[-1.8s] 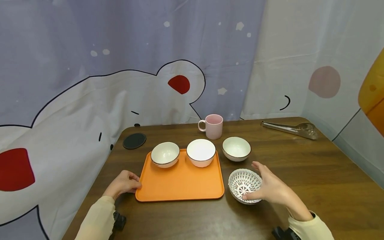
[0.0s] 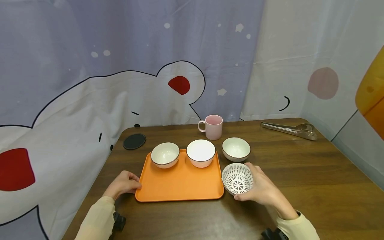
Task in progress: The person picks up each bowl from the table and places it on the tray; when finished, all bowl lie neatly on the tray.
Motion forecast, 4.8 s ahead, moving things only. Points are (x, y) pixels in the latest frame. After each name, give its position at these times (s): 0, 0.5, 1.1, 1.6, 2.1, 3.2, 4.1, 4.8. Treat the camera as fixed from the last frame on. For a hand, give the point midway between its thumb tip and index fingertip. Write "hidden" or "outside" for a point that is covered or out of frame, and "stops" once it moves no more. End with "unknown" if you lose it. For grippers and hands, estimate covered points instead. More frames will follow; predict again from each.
white bowl with black pattern: (238, 180) (229, 178) (217, 176) (210, 177) (203, 178) (186, 178) (163, 181) (161, 184)
right hand: (236, 180) (228, 177) (217, 174) (210, 178) (202, 178) (185, 176) (164, 179) (162, 179)

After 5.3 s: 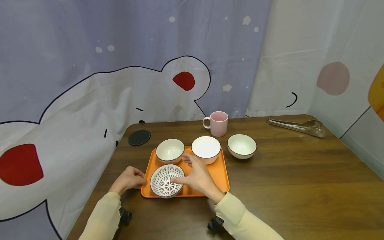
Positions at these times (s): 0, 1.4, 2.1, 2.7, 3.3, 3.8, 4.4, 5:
right hand: (175, 166) (195, 159) (208, 158) (224, 151) (234, 147) (240, 144) stops

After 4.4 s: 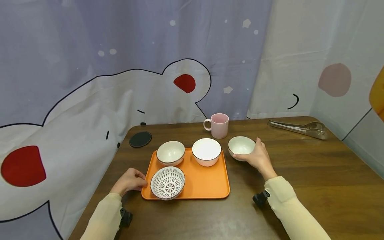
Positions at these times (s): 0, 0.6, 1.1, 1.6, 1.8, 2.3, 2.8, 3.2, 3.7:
off-white bowl with dark rim: (242, 149) (242, 148) (242, 148) (242, 148) (242, 148) (241, 152) (238, 156) (235, 161) (227, 166)
right hand: (244, 145) (241, 146) (240, 147) (240, 147) (240, 148) (240, 151) (238, 155) (233, 161) (227, 165)

